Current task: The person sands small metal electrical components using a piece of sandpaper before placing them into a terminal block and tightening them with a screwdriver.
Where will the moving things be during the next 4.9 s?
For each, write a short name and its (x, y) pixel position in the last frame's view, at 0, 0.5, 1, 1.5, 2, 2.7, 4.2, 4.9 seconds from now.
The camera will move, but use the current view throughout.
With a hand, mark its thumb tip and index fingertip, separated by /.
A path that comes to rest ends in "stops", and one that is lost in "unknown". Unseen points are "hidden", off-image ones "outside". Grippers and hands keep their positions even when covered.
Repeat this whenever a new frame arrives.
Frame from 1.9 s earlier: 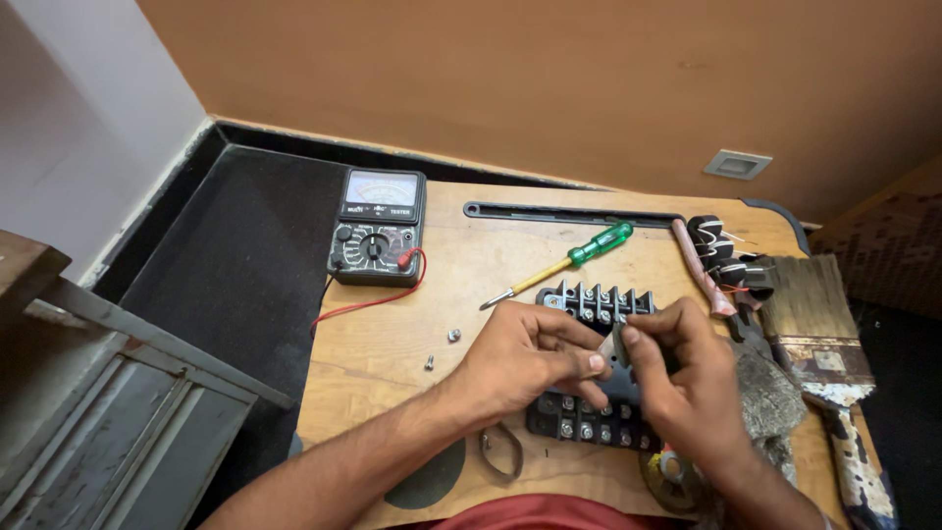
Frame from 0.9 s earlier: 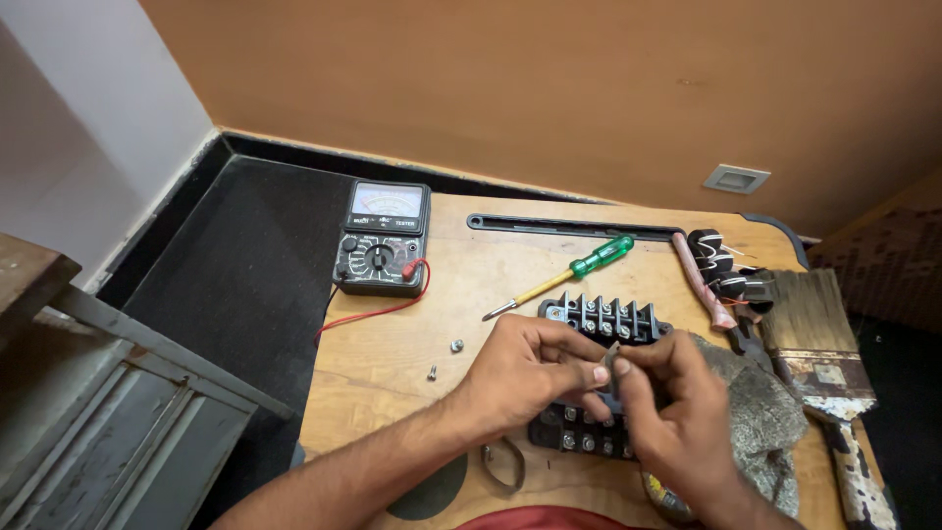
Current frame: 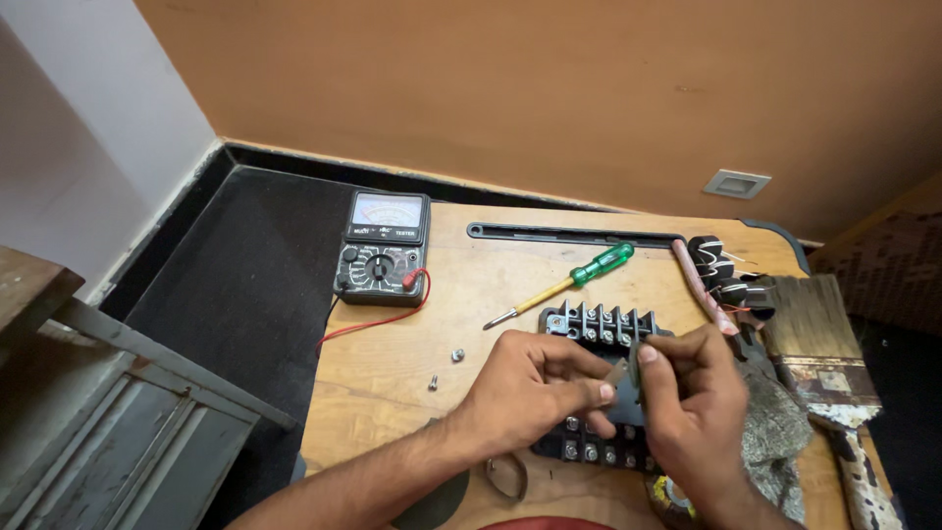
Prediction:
small flat metal contact strip: (615, 375) (608, 374) (606, 372) (606, 350) (616, 364) stops
folded dark sandpaper piece: (636, 365) hidden hidden hidden (630, 360) (615, 370) (626, 367) (623, 378)
left hand: (603, 392)/(617, 382) (592, 391)/(603, 384) (589, 363)/(601, 349) (599, 371)/(611, 326) (609, 387)/(624, 354) (609, 386)/(624, 364) (609, 391)/(621, 370) (608, 381)/(618, 359)
right hand: (648, 354)/(656, 351) (652, 363)/(649, 344) (624, 389)/(621, 398) (648, 361)/(640, 354) (642, 361)/(651, 355) (627, 371)/(635, 366) (643, 359)/(653, 357) (636, 372)/(648, 372)

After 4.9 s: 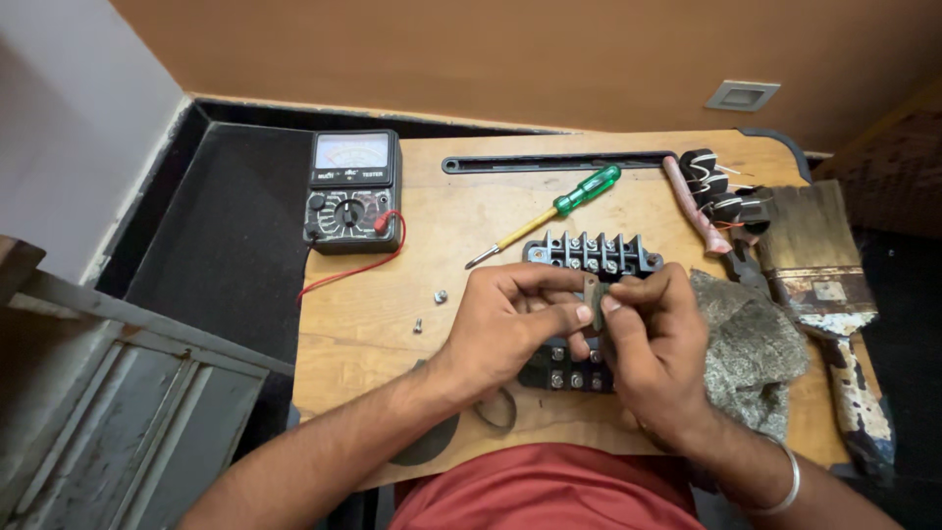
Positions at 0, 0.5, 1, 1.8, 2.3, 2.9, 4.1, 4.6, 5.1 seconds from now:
small flat metal contact strip: (590, 296) (590, 295) (591, 297) (595, 294) (597, 305) (602, 311) (589, 301) (595, 310) (606, 298)
folded dark sandpaper piece: (601, 306) (600, 301) (603, 304) (625, 303) (606, 306) (613, 306) (599, 310) (603, 311) (648, 277)
left hand: (583, 310)/(594, 287) (582, 312)/(596, 289) (584, 314)/(598, 291) (584, 311)/(593, 282) (584, 320)/(598, 305) (593, 326)/(610, 309) (579, 315)/(589, 294) (585, 322)/(599, 305) (591, 319)/(604, 279)
right hand: (615, 299)/(627, 297) (620, 295)/(630, 292) (622, 297)/(635, 297) (640, 289)/(656, 282) (624, 300)/(636, 295) (634, 292)/(645, 287) (618, 300)/(632, 297) (622, 304)/(635, 302) (658, 243)/(650, 235)

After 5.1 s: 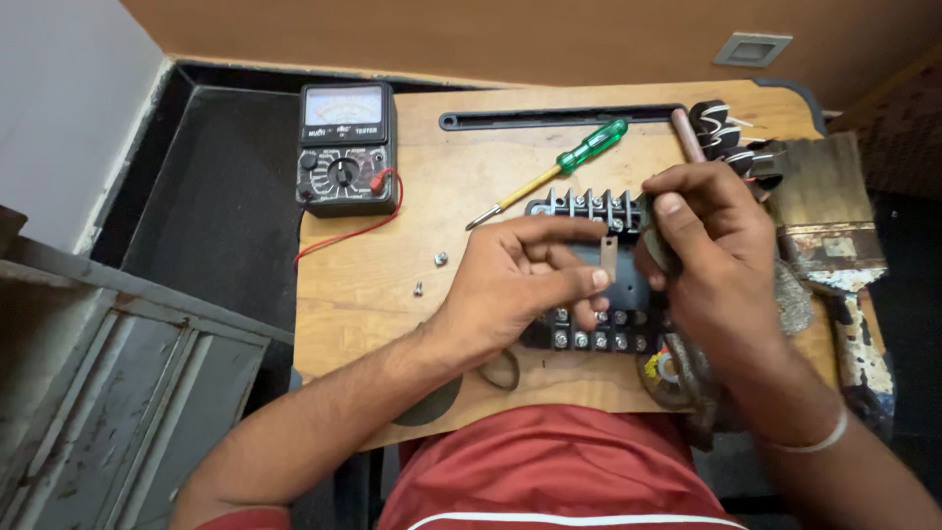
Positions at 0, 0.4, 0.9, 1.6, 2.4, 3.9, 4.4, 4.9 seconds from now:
small flat metal contact strip: (608, 258) (607, 248) (615, 264) (592, 247) (591, 249) (591, 230) (606, 260) (603, 247)
folded dark sandpaper piece: (653, 236) (654, 246) (656, 261) (608, 257) (608, 260) (608, 251) (636, 275) (631, 252)
left hand: (592, 280)/(606, 239) (589, 269)/(593, 234) (592, 258)/(619, 244) (577, 243)/(593, 240) (574, 245)/(589, 237) (570, 234)/(582, 222) (581, 270)/(591, 285) (582, 262)/(588, 276)
right hand: (664, 198)/(656, 190) (626, 257)/(613, 239) (626, 257)/(630, 266) (623, 239)/(643, 228) (626, 249)/(650, 250) (614, 245)/(605, 239) (636, 257)/(622, 255) (639, 226)/(624, 220)

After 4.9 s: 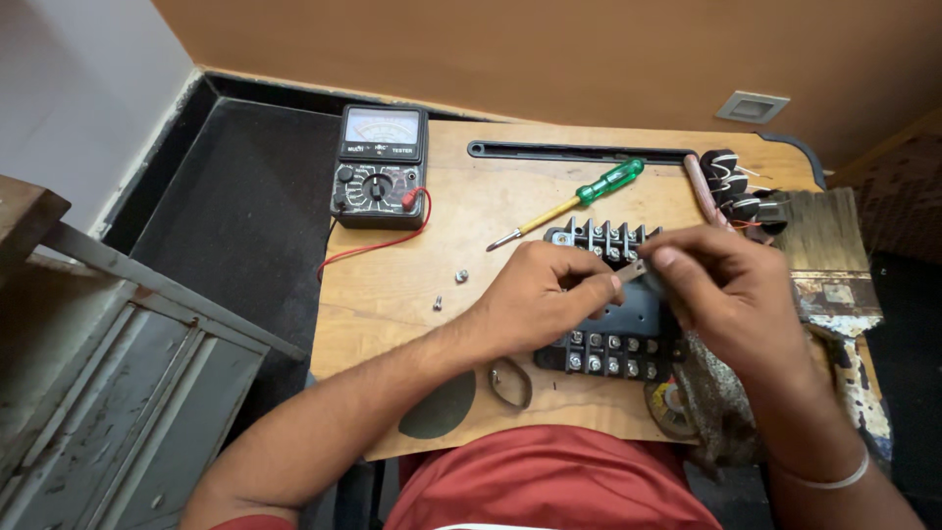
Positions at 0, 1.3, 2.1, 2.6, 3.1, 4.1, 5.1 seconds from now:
folded dark sandpaper piece: (655, 280) (639, 280) (649, 276) (659, 263) (647, 284) (639, 295) (640, 272)
right hand: (665, 256)/(649, 249) (657, 279)/(675, 278) (674, 269)/(695, 270) (677, 268)/(692, 276) (669, 279)/(690, 286) (659, 296)/(674, 294) (659, 268)/(677, 271)

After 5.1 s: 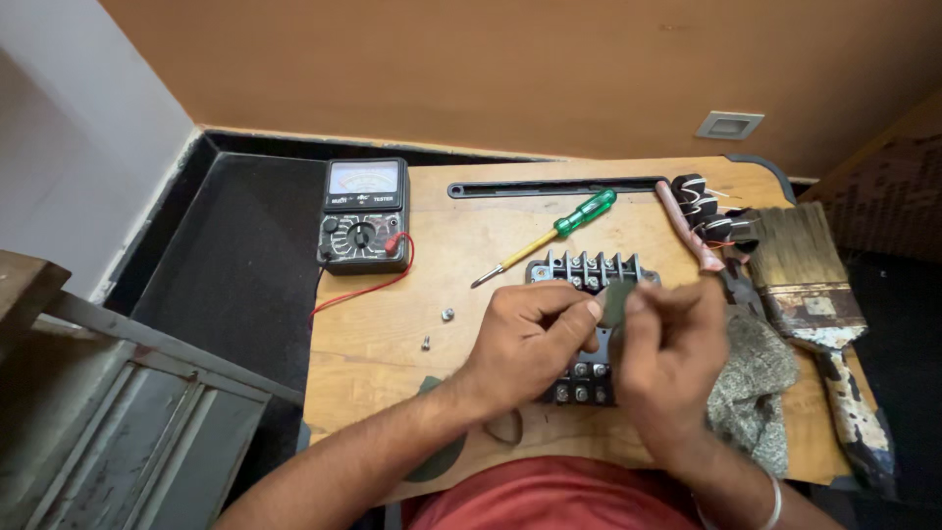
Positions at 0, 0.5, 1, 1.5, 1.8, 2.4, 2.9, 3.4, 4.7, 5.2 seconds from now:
small flat metal contact strip: (601, 300) (598, 299) (595, 299) (600, 299) (596, 296) (597, 300) (599, 313) (593, 333) stops
folded dark sandpaper piece: (617, 303) (609, 305) (608, 299) (621, 293) (613, 308) (612, 303) (654, 282) hidden (609, 299) (607, 323)
left hand: (594, 306)/(600, 330) (592, 305)/(601, 315) (590, 306)/(599, 323) (585, 306)/(601, 318) (585, 306)/(594, 323) (587, 310)/(593, 330) (576, 316)/(582, 340) (582, 313)/(574, 334) (589, 327)/(591, 333) (585, 322)/(591, 322)
right hand: (634, 299)/(652, 300) (630, 301)/(640, 301) (627, 296)/(641, 301) (638, 292)/(654, 294) (630, 302)/(645, 304) (631, 303)/(651, 308) (674, 276)/(680, 267) (613, 340)/(601, 348) (632, 293)/(632, 282) (626, 321)/(625, 309)

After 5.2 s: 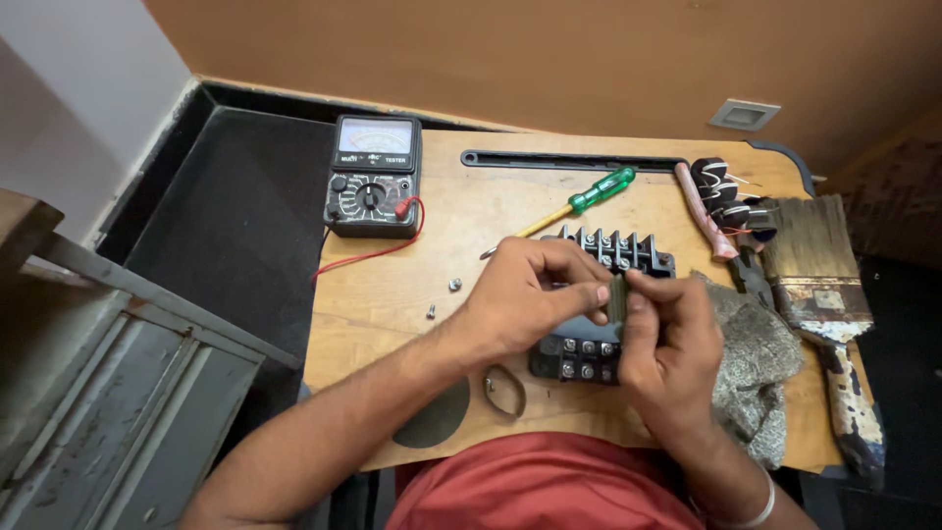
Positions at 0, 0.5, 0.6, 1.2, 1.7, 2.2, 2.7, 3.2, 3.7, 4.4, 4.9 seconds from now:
small flat metal contact strip: (606, 299) (619, 304) (610, 299) (613, 302) (618, 289) (626, 286) (636, 285) (629, 284) (535, 194) (536, 184) (641, 204)
folded dark sandpaper piece: (618, 299) (635, 299) (622, 304) (626, 300) (631, 286) (639, 275) (652, 270) (644, 289) (749, 230) hidden hidden
left hand: (597, 294)/(604, 295) (609, 303)/(613, 313) (604, 295)/(607, 304) (608, 297)/(612, 303) (607, 286)/(611, 292) (616, 285)/(620, 289) (621, 286)/(626, 289) (614, 286)/(619, 295) (525, 199)/(532, 211) (520, 197)/(523, 205) (566, 250)/(528, 253)
right hand: (637, 297)/(637, 285) (657, 293)/(661, 282) (647, 302)/(652, 290) (648, 297)/(652, 286) (655, 276)/(661, 276) (662, 273)/(666, 264) (679, 258)/(679, 259) (666, 288)/(672, 280) (759, 212)/(773, 188) (570, 176)/(557, 167) (656, 198)/(648, 195)

